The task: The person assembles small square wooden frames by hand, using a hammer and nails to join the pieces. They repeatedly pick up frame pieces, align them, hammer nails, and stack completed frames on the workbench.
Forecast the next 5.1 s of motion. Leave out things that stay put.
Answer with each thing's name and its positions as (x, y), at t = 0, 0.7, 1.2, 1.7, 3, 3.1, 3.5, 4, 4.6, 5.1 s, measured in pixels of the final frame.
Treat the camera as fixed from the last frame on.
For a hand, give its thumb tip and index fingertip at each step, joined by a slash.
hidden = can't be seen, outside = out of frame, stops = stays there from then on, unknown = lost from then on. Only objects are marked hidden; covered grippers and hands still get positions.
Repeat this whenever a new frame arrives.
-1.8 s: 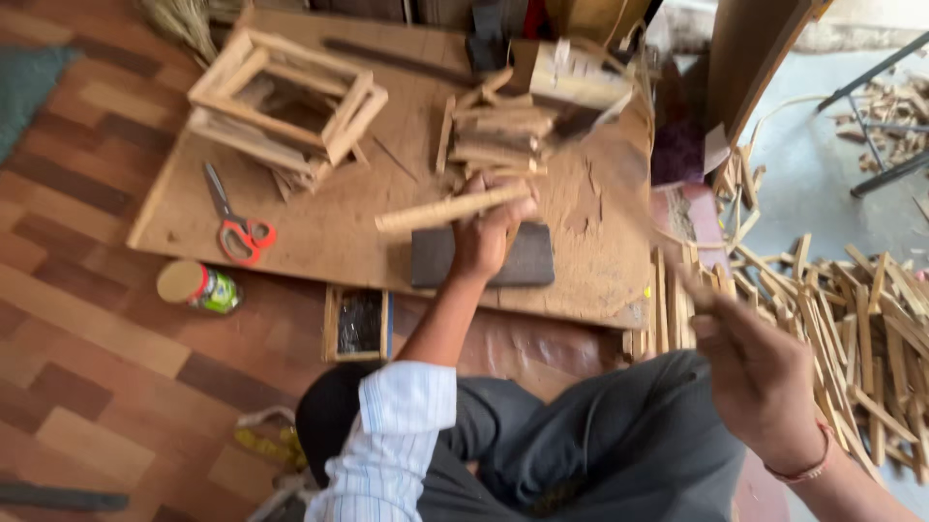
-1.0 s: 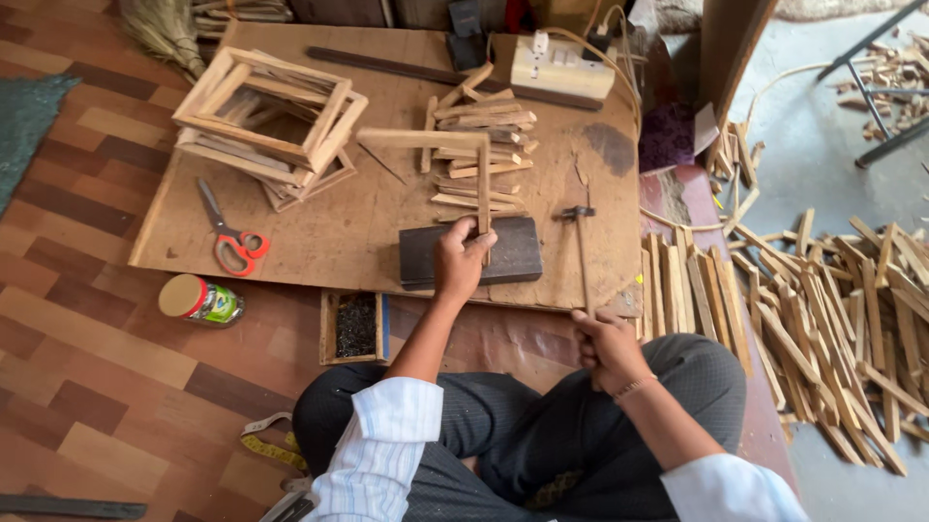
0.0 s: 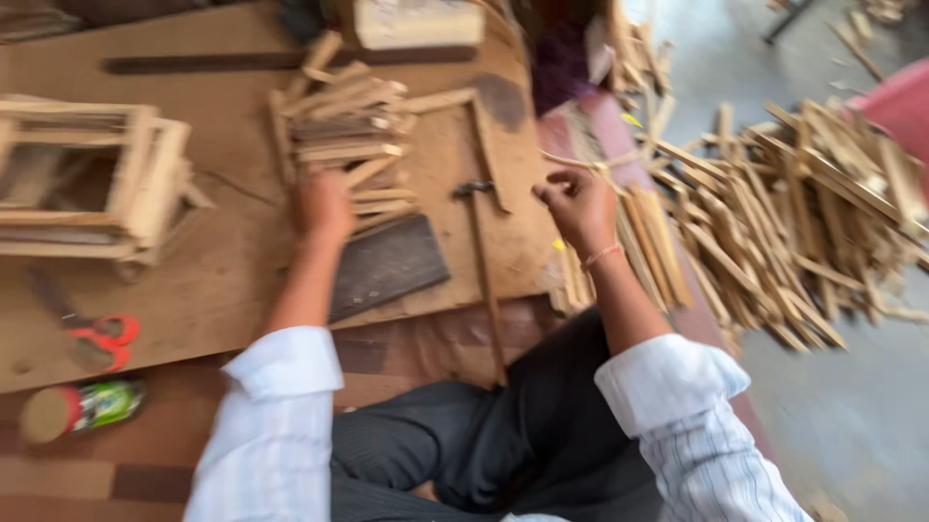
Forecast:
wooden-handled hammer: (485, 276) (485, 276) (485, 276) (485, 276) (485, 276) (485, 276) (485, 276) (485, 276) (485, 276) (520, 210)
short tapered wooden strip: hidden (397, 217) (398, 256) (325, 256) (428, 189) stops
short wooden strip: hidden (355, 170) (355, 170) (355, 170) (296, 158) (280, 199) (297, 243) (291, 240) (267, 254) (281, 251)
long wooden strip: hidden hidden (603, 192) (492, 155) (453, 225) (420, 231) (390, 235) (390, 238) (377, 234) (371, 253)
left hand: (346, 178)/(349, 170) (434, 247)/(434, 240) (449, 264)/(449, 255) (400, 260)/(398, 261) (342, 175)/(338, 169) (352, 203)/(340, 188) (376, 215)/(364, 197) (373, 221)/(370, 195) (356, 223)/(347, 208) (363, 213)/(356, 203)
right hand: (543, 192)/(559, 184) (586, 258)/(591, 247) (595, 217)/(596, 202) (477, 205)/(506, 213) (435, 246)/(436, 231) (412, 246)/(413, 233) (392, 244)/(394, 234) (387, 244)/(409, 236) (392, 258)/(402, 228) (532, 258)/(523, 260)

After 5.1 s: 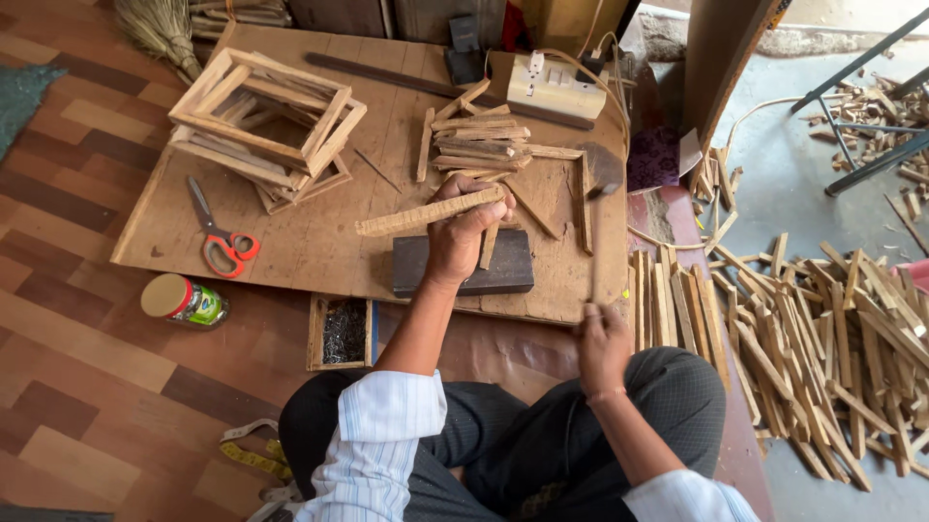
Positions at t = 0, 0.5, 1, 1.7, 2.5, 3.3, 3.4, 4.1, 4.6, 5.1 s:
wooden-handled hammer: (598, 254) (601, 234) (628, 227) (627, 236) (582, 316) (537, 358) stops
L-shaped wooden frame half: (582, 157) (582, 157) (582, 157) (582, 157) (582, 157) (580, 160) (586, 166) (708, 215) (614, 247) (601, 247)
short wooden strip: (430, 213) (439, 213) (439, 212) (439, 212) (422, 215) (466, 132) (479, 120) (597, 228) (478, 356) (477, 349)
long wooden strip: (489, 239) (490, 245) (492, 243) (489, 249) (487, 243) (490, 207) (478, 212) (444, 237) (416, 281) (419, 307)
left hand: (496, 206)/(492, 198) (505, 209)/(497, 207) (508, 213)/(501, 206) (506, 214)/(500, 210) (490, 207)/(491, 196) (479, 270)/(465, 255) (462, 265)/(446, 247) (390, 217)/(386, 203) (407, 225)/(428, 200) (479, 240)/(485, 234)
right hand: (591, 302)/(581, 303) (666, 307)/(661, 280) (687, 310)/(677, 283) (669, 308)/(668, 281) (598, 366)/(580, 375) (572, 225)/(578, 231) (585, 215)/(583, 215) (595, 341)/(592, 321) (549, 356)/(550, 344) (557, 316)/(586, 284)

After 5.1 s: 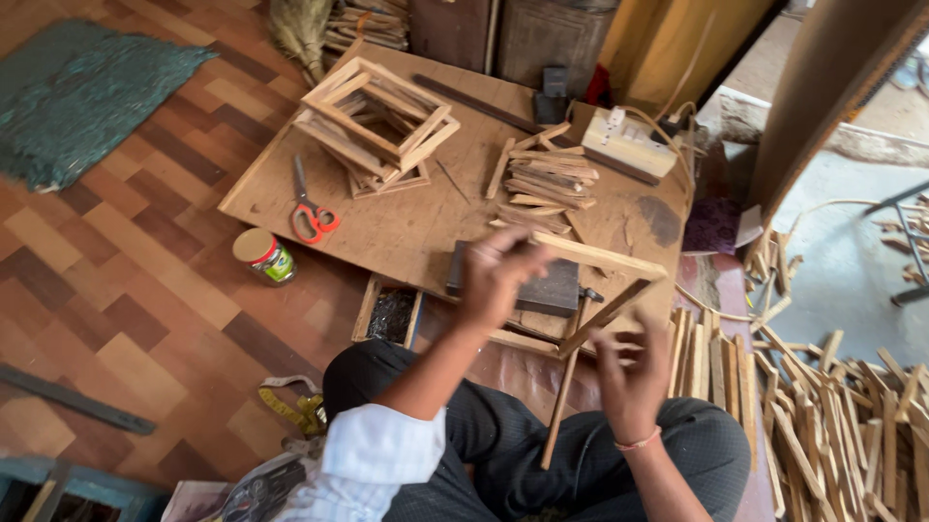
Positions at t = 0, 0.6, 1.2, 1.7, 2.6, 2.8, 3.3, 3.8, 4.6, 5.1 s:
wooden-handled hammer: (566, 377) (566, 377) (566, 377) (566, 377) (633, 307) (639, 259) (687, 249) (671, 225) (606, 349) (587, 357)
L-shaped wooden frame half: (653, 274) (566, 385) (573, 219) (562, 226) (568, 210) (565, 209) (560, 207) (564, 211) (537, 197) (433, 231)
short wooden strip: (520, 342) (540, 431) (462, 268) (486, 262) (494, 267) (492, 267) (489, 266) (486, 266) (485, 275) (488, 186)
long wooden strip: (479, 290) (466, 257) (455, 228) (448, 233) (453, 243) (451, 243) (447, 238) (447, 240) (433, 230) (559, 251)
left hand: (545, 243)/(551, 240) (569, 297)/(591, 306) (588, 234)/(584, 221) (557, 238)/(565, 226) (564, 225)/(558, 221) (562, 224)/(558, 221) (561, 220)/(560, 216) (560, 226)/(567, 219) (537, 255)/(538, 249) (496, 192)/(506, 184)
right hand: (597, 332)/(630, 310) (591, 296)/(572, 287) (551, 278)/(550, 270) (539, 269)/(553, 275) (621, 370)/(612, 361) (673, 332)/(672, 314) (689, 318)/(684, 287) (692, 323)/(686, 294) (589, 361)/(582, 366) (519, 306)/(539, 274)

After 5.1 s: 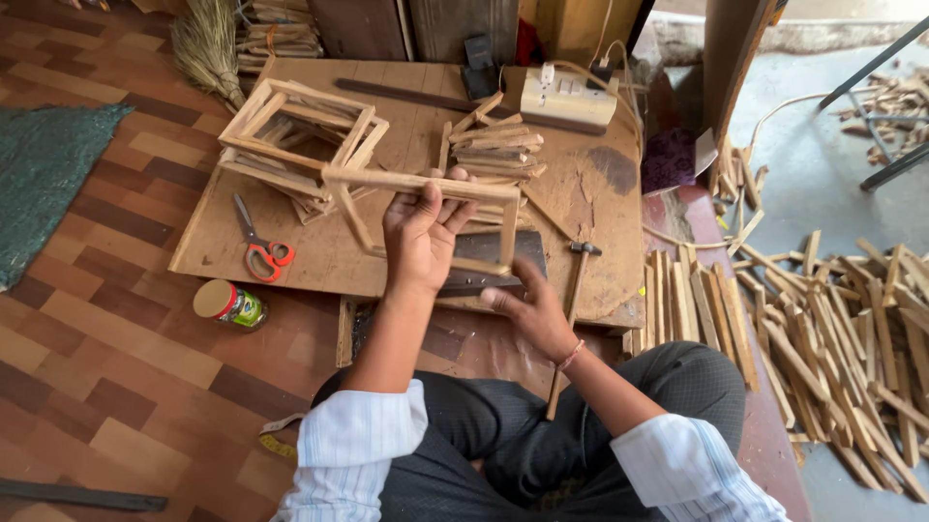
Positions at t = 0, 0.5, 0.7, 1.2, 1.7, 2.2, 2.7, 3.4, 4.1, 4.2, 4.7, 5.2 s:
wooden-handled hammer: (569, 322) (569, 322) (569, 322) (569, 322) (569, 322) (569, 322) (569, 322) (581, 204) (556, 213) (565, 191) (601, 274) (595, 288)
L-shaped wooden frame half: (370, 249) (408, 252) (406, 259) (403, 259) (404, 257) (404, 253) (400, 258) (401, 271) (401, 275) (400, 276) (393, 268) (186, 123)
short wooden strip: (421, 184) (461, 204) (441, 204) (436, 205) (433, 204) (432, 198) (433, 203) (439, 202) (436, 201) (435, 203) (425, 174) hidden
long wooden strip: (509, 232) (508, 226) (497, 223) (491, 231) (490, 232) (490, 228) (490, 227) (488, 231) (486, 229) (486, 228) hidden hidden
left hand: (431, 189)/(439, 178) (497, 209)/(491, 198) (492, 205)/(482, 189) (492, 207)/(484, 188) (491, 207)/(488, 187) (488, 201)/(489, 185) (493, 204)/(489, 192) (499, 195)/(494, 190) (497, 189)/(493, 184) (499, 192)/(493, 188) (510, 164)/(507, 187) (345, 153)/(330, 117)
right hand: (489, 294)/(503, 256) (504, 231)/(513, 199) (494, 228)/(504, 223) (494, 223)/(495, 215) (491, 219)/(494, 211) (490, 215)/(490, 209) (555, 265)/(586, 253) (640, 285)/(634, 260) (630, 274)/(625, 248) (632, 282)/(625, 257) (604, 307)/(606, 322) (581, 319)/(580, 316)

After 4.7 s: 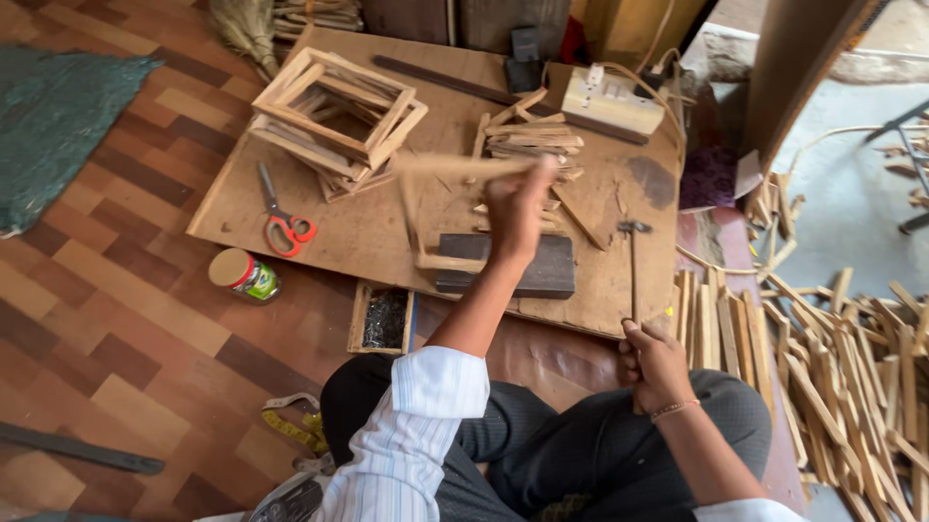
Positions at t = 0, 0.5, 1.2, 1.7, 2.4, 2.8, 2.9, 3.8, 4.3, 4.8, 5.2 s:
wooden-handled hammer: (634, 290) (624, 303) (622, 300) (622, 300) (622, 300) (622, 300) (622, 300) (622, 300) (622, 300) (622, 300) (670, 238)
L-shaped wooden frame half: (422, 261) (223, 85) hidden hidden hidden hidden hidden hidden hidden hidden hidden
short wooden strip: hidden hidden hidden (521, 219) (472, 241) (487, 244) (490, 244) (480, 220) (472, 210) (474, 214) (476, 200)
long wooden strip: hidden hidden hidden (709, 318) (675, 268) (687, 262) (694, 247) (530, 248) (529, 244) stops
left hand: (558, 166)/(551, 190) (381, 133)/(369, 94) (496, 207)/(501, 194) (520, 256)/(523, 246) (516, 267)/(513, 254) (535, 270)/(528, 256) (539, 269)/(532, 254) (540, 225)/(542, 205) (529, 219)/(534, 202) (535, 217)/(535, 207) (540, 206)/(537, 196)
right hand: (629, 323)/(629, 338) (602, 331)/(600, 329) (728, 323)/(741, 323) (707, 355)/(716, 351) (655, 314)/(668, 295) (677, 262)/(685, 263) (693, 244)/(696, 240) (529, 241)/(533, 230) (523, 241)/(529, 230) (605, 288)/(639, 285) (662, 313)/(656, 297)

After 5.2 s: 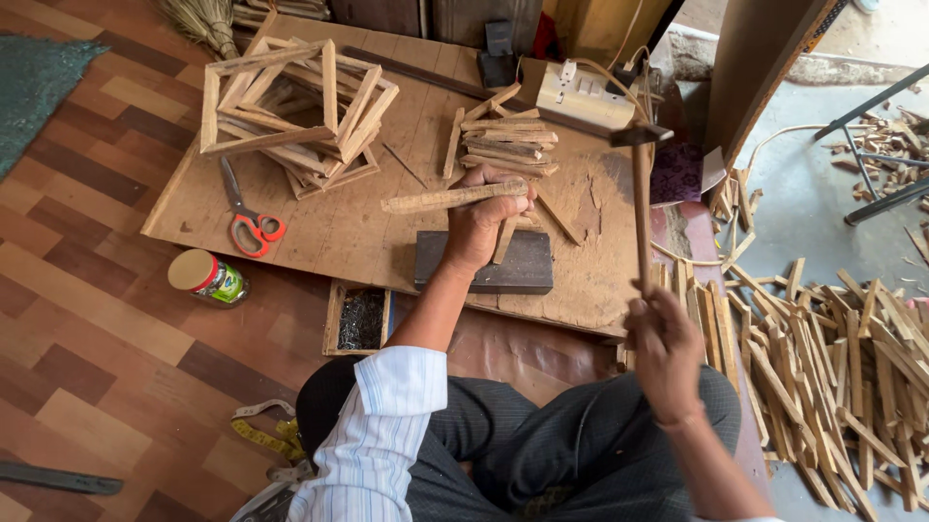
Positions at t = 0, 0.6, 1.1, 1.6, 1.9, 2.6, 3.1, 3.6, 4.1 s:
wooden-handled hammer: (643, 232) (683, 202) (609, 245) (605, 267) (576, 338) (548, 348) stops
short wooden strip: (453, 196) (453, 201) (453, 205) (451, 208) (410, 195) (600, 154) (592, 172) stops
long wooden strip: (505, 236) (504, 238) (505, 239) (507, 240) (490, 238) (634, 207) (622, 228) stops
short reddish wooden strip: hidden hidden hidden hidden hidden hidden (486, 169) (457, 243) (471, 253)
left hand: (517, 202)/(514, 192) (516, 205)/(516, 193) (519, 205)/(519, 196) (516, 209)/(514, 201) (481, 191)/(487, 181) (504, 183)/(508, 166) (484, 184)/(483, 168) (484, 262)/(482, 255) (505, 274)/(506, 260)
right hand: (636, 306)/(630, 290) (688, 305)/(684, 282) (665, 314)/(664, 290) (647, 330)/(647, 318) (579, 357)/(582, 345) (605, 250)/(618, 261) (699, 284)/(708, 287) (689, 348)/(702, 346) (682, 351)/(689, 349)

